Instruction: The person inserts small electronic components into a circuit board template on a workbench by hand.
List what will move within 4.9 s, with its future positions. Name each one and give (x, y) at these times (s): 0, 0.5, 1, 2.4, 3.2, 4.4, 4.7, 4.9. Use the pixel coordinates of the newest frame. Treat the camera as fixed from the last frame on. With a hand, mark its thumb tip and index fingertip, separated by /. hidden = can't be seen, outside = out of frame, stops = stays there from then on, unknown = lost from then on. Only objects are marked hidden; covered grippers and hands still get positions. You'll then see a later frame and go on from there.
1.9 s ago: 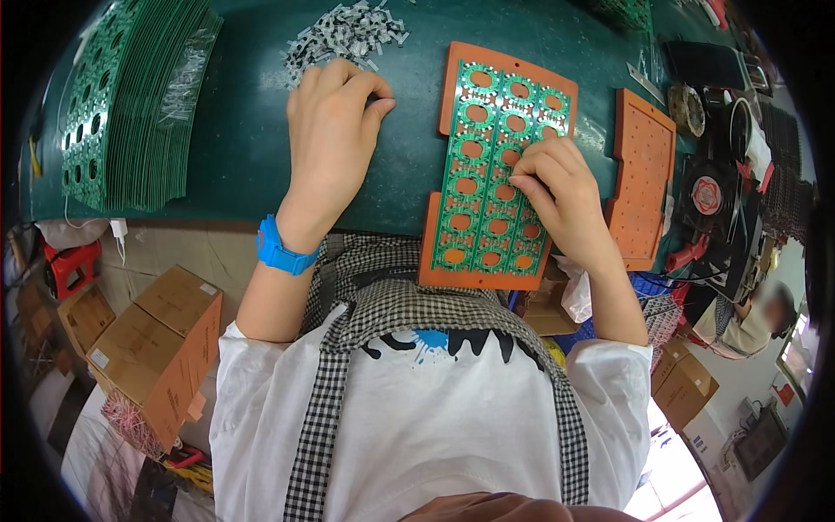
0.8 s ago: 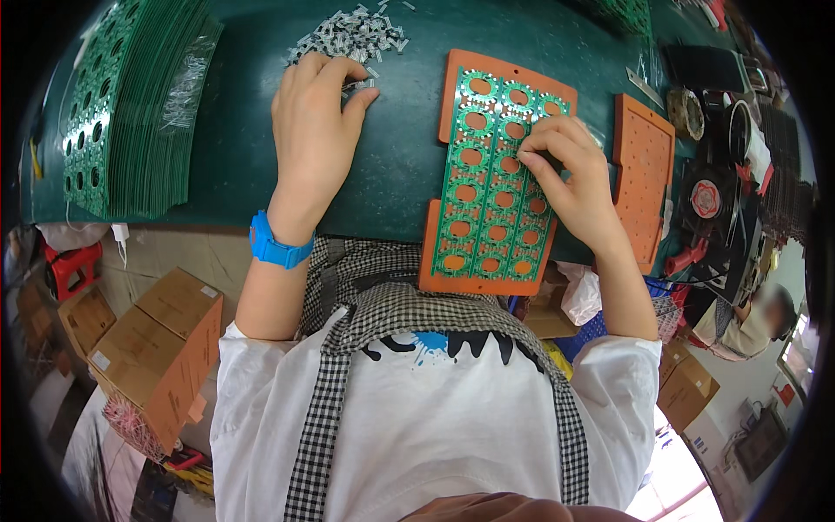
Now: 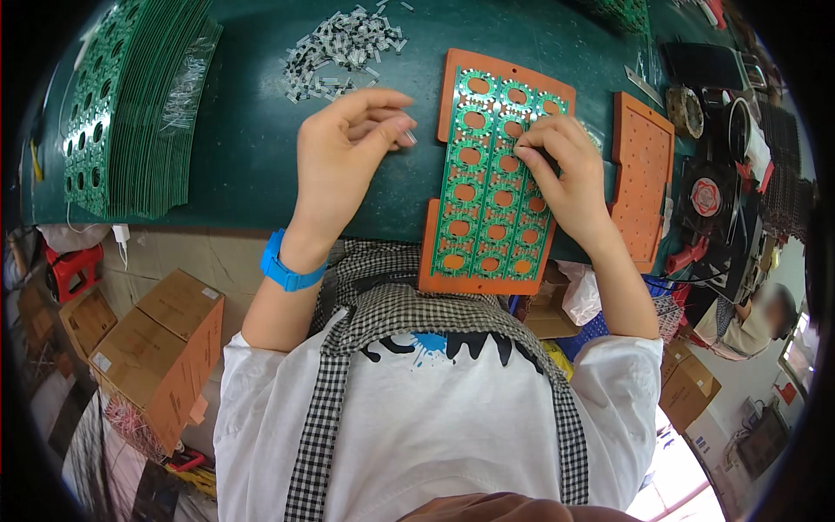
left hand: (398, 114)/(401, 100) (459, 159)/(463, 130) (468, 160)/(469, 131) (382, 113)/(390, 94) (394, 120)/(397, 90) (467, 157)/(466, 111) (428, 132)/(442, 102) (406, 123)/(421, 92)
right hand: (524, 152)/(528, 146) (487, 190)/(500, 158) (489, 190)/(478, 172) (526, 113)/(530, 110) (529, 121)/(536, 114) (484, 174)/(487, 151) (539, 78)/(541, 78) (530, 83)/(534, 80)

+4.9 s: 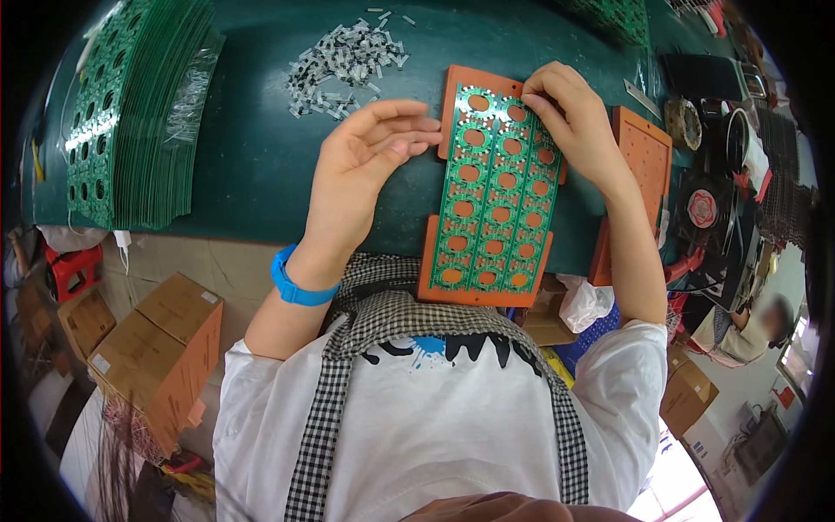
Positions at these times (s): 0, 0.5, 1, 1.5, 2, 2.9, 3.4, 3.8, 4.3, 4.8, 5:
left hand: (408, 139)/(423, 108) (408, 137)/(414, 103) (405, 144)/(423, 115) (417, 151)/(435, 131) (423, 151)/(427, 133) (364, 115)/(361, 111) (381, 126)/(384, 107) (473, 178)/(480, 153) (377, 111)/(364, 98) (407, 122)/(403, 111) (419, 136)/(415, 122)
right hand: (531, 98)/(535, 95) (527, 99)/(532, 95) (528, 101)/(533, 95) (529, 102)/(533, 96) (518, 124)/(519, 105) (560, 112)/(563, 107) (561, 118)/(561, 108) (494, 205)/(494, 189) (560, 148)/(554, 142) (556, 141)/(554, 135) (556, 141)/(554, 135)

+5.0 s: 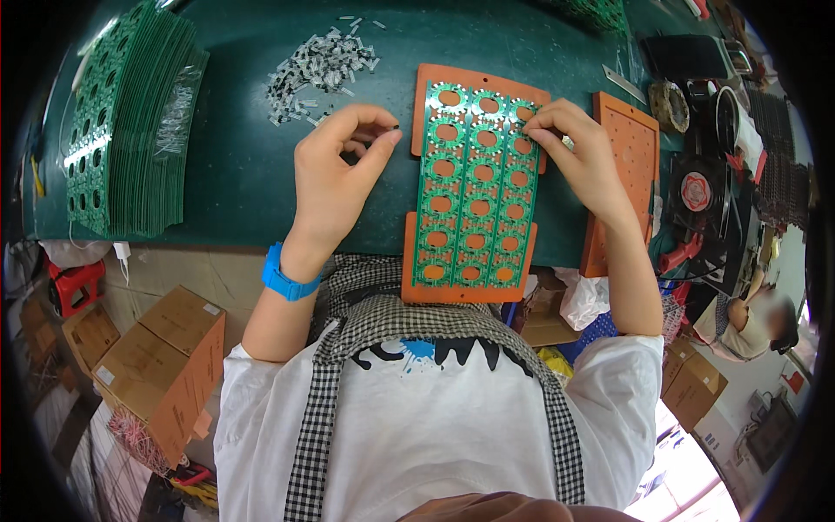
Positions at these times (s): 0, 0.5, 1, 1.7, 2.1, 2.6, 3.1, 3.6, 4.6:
left hand: (394, 136)/(389, 123) (444, 177)/(449, 146) (400, 148)/(381, 110) (362, 132)/(365, 122) (458, 196)/(468, 148) (481, 215)/(494, 196) (440, 194)/(446, 189) (399, 173)/(408, 163) (432, 203)/(451, 185)
right hand: (535, 132)/(533, 127) (532, 149)/(528, 124) (532, 168)/(533, 164) (526, 175)/(532, 167) (479, 202)/(478, 175) (501, 214)/(504, 206) (538, 198)/(542, 191) (523, 194)/(531, 189) (522, 228)/(528, 222)

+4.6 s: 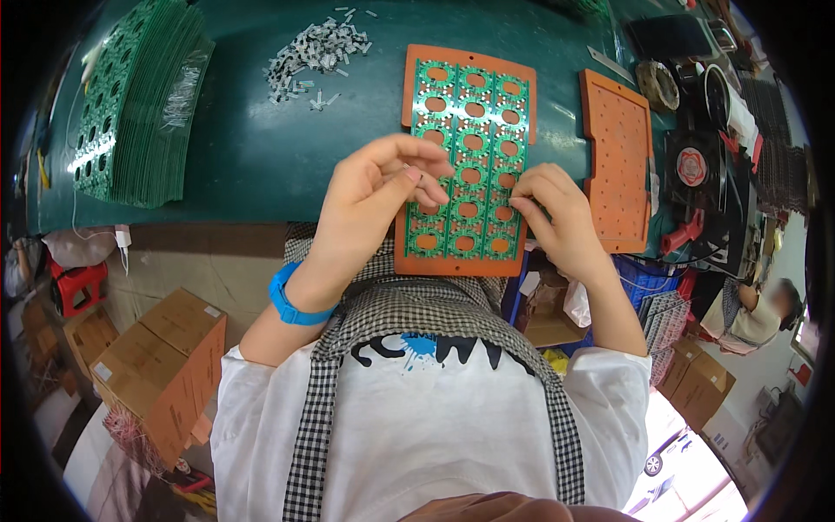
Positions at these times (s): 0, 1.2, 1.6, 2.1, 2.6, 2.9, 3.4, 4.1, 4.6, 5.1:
green circuit board panel: (470, 159) (470, 159) (470, 159) (470, 159) (470, 159) (470, 159) (468, 157) (483, 119) (483, 119) (513, 120)
orange base jig plate: (467, 159) (467, 159) (467, 159) (467, 159) (467, 159) (467, 159) (465, 161) (495, 127) stops
orange cover plate: (616, 161) (616, 161) (616, 161) (616, 161) (616, 161) (616, 161) (616, 161) (582, 130) (525, 139) (621, 162)
left hand: (423, 170)/(443, 154) (477, 227)/(481, 189) (459, 192)/(457, 147) (344, 102)/(350, 89) (347, 101)/(352, 89) (345, 104)/(350, 93) (403, 272)/(433, 187) (429, 160)/(419, 111) (441, 168)/(431, 117) (464, 226)/(475, 141)
right hand: (518, 202)/(524, 196) (487, 244)/(491, 229) (514, 225)/(515, 215) (515, 228)/(516, 224) (513, 233)/(517, 227) (512, 235)/(515, 228) (568, 192)/(595, 160) (561, 123)/(593, 82) (494, 135)/(527, 93) (559, 128)/(559, 129)

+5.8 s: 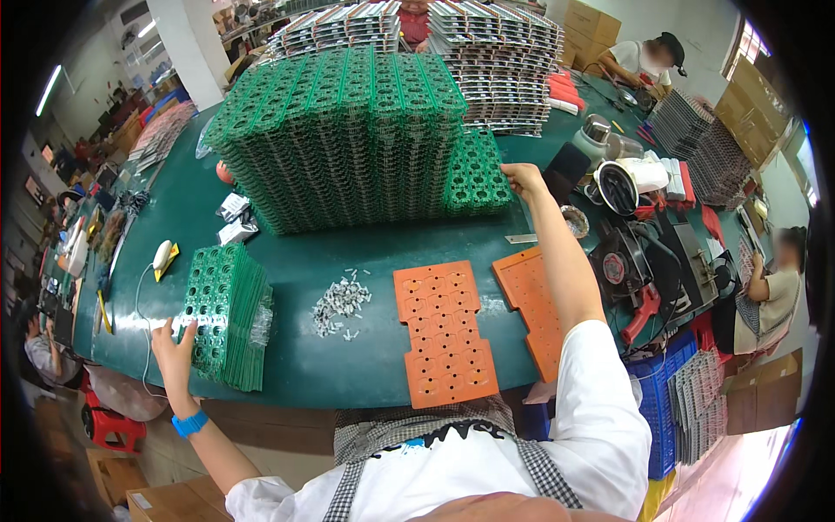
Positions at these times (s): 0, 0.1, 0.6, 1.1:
green circuit board panel: (209, 308) (211, 304) (205, 303) (436, 329)
left hand: (188, 325)/(166, 319) (194, 323)/(176, 318) (182, 319)/(168, 312) (410, 373)/(397, 357)
right hand: (497, 165)/(500, 168) (497, 165)/(500, 168) (508, 162)/(510, 168) (476, 323)/(473, 293)

